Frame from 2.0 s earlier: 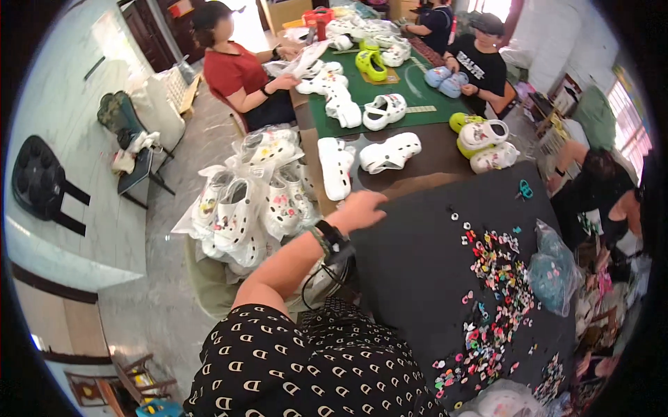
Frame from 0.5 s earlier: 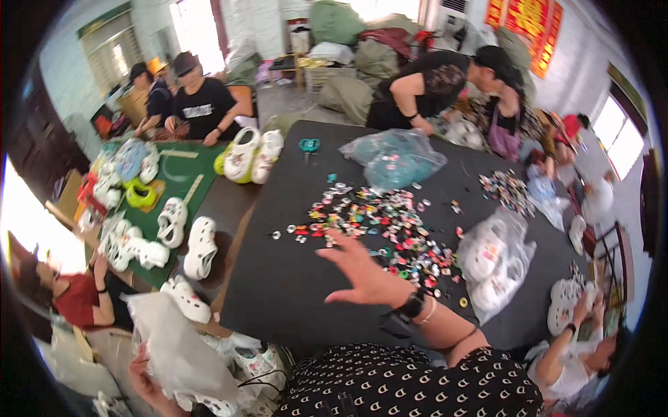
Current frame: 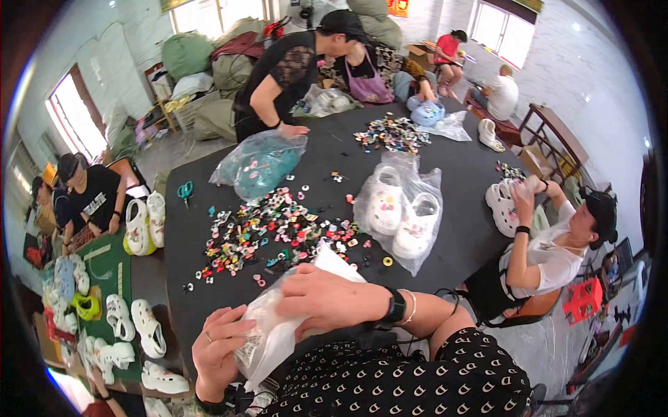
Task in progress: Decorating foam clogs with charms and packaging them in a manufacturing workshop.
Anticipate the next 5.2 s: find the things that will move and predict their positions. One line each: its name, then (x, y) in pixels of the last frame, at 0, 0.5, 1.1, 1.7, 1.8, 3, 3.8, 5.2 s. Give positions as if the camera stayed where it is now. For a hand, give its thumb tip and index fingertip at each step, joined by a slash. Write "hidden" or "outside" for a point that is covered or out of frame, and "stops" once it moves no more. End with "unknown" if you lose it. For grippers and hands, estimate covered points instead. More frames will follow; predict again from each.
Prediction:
bagged pair of white clogs: (287, 313) (434, 160) hidden hidden hidden hidden (393, 170) (393, 170)
bagged white clogs with yellow charms: outside outside outside outside outside outside (242, 330) (430, 184)
clear plastic bag: outside outside outside outside outside outside (182, 386) (213, 328)
left hand: (245, 342)/(249, 342) (254, 323)/(253, 311) (183, 389)/(183, 387) outside outside outside (189, 363)/(186, 366) (172, 321)/(166, 313)
right hand: (302, 339)/(279, 315) (456, 143)/(454, 137) (361, 128)/(356, 123) (292, 144)/(287, 141) (291, 146)/(286, 143) (343, 199)/(340, 194) (288, 313)/(265, 249) (445, 183)/(465, 190)

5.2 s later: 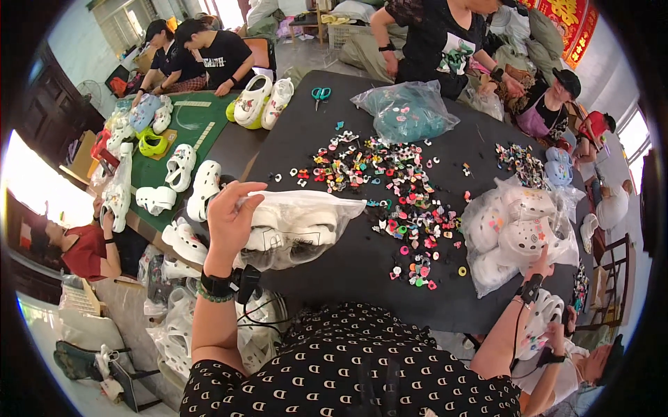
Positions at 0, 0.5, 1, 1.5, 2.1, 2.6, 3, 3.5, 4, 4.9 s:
clear plastic bag: (292, 227) (305, 231) (306, 224) (334, 221) (332, 227) (329, 226) (323, 220) (320, 216) (320, 216) (314, 229)
white clog with dark multicolored charms: (287, 248) (301, 247) (295, 238) (328, 241) (322, 247) (316, 234) (304, 227) (286, 228) stops
white clog with pink charms: (292, 219) (312, 221) (316, 212) (340, 201) (337, 205) (338, 202) (334, 200) (319, 206) stops
left hand: (262, 197)/(263, 186) (295, 209)/(298, 199) (294, 187)/(296, 178) (337, 240)/(334, 235) (349, 288)/(338, 282) (312, 245)/(325, 255) (293, 239)/(303, 254) (321, 277)/(324, 299) (328, 271)/(329, 285) (289, 290)/(279, 300)
right hand: (545, 244)/(551, 263) (435, 240)/(447, 212) (358, 265)/(362, 264) (373, 266)/(371, 277) (362, 284)/(365, 294) (347, 291)/(348, 300) (318, 289)/(320, 296) (327, 281)/(331, 292) (333, 270)/(331, 281) (390, 230)/(384, 238)

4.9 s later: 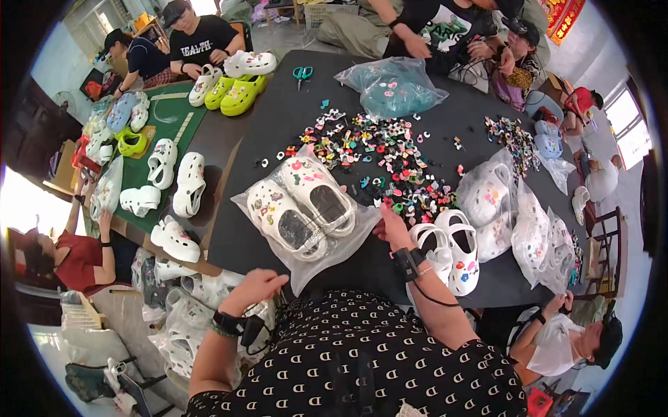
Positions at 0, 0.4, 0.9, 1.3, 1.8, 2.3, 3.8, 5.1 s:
clear plastic bag: (304, 214) (304, 209) (301, 214) (295, 205) (318, 215) (294, 225) (210, 238) (323, 244)
white clog with dark multicolored charms: (285, 219) (285, 219) (285, 219) (285, 219) (282, 238) (292, 277) hidden (298, 204)
white clog with pink charms: (317, 195) (317, 195) (317, 195) (302, 192) (308, 194) (304, 219) (340, 199) (340, 199)
left hand: (287, 281)/(277, 293) (332, 268)/(319, 255) (311, 250)/(305, 252) (327, 254)/(320, 255) (248, 214)/(238, 209) (222, 213)/(225, 216) (176, 274)/(186, 251) (322, 230)/(330, 214)
right hand: (383, 208)/(377, 217) (353, 245)/(354, 250) (351, 266)/(356, 266) (302, 233)/(316, 212) (331, 225)/(331, 218) (351, 248)/(347, 240) (285, 263)/(278, 201) (318, 270)/(308, 237)

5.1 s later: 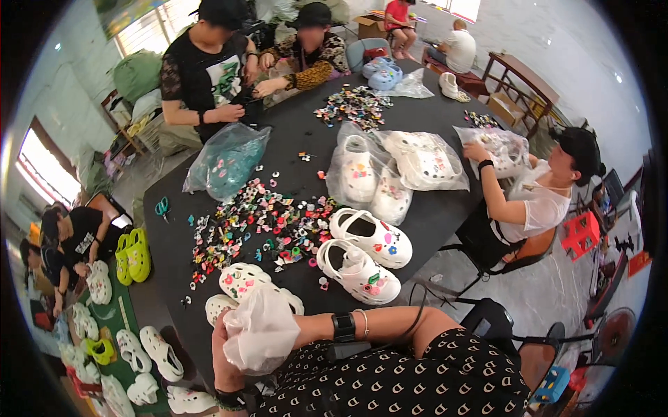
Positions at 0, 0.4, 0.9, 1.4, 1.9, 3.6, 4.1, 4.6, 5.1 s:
clear plastic bag: (261, 328) (237, 327) (263, 342) (258, 322) (264, 349) (273, 325) (262, 327) stops
white clog with dark multicolored charms: (219, 310) (219, 310) (219, 310) (219, 310) (219, 310) (233, 328) (233, 327) (242, 324) (245, 324)
left hand: (240, 325)/(239, 309) (223, 332)/(211, 323) (251, 353)/(239, 341) (232, 349)/(217, 328) (262, 356)/(247, 338) (280, 360)/(276, 351) (267, 339)/(221, 329) (260, 333)/(214, 321) (254, 334)/(220, 319)
right hand: (259, 354)/(234, 338) (255, 341)/(239, 328) (254, 326)/(244, 297) (256, 319)/(244, 302) (273, 359)/(253, 354) (253, 321)/(252, 317) (257, 337)/(245, 320) (252, 322)/(248, 316) (276, 291)/(287, 286)

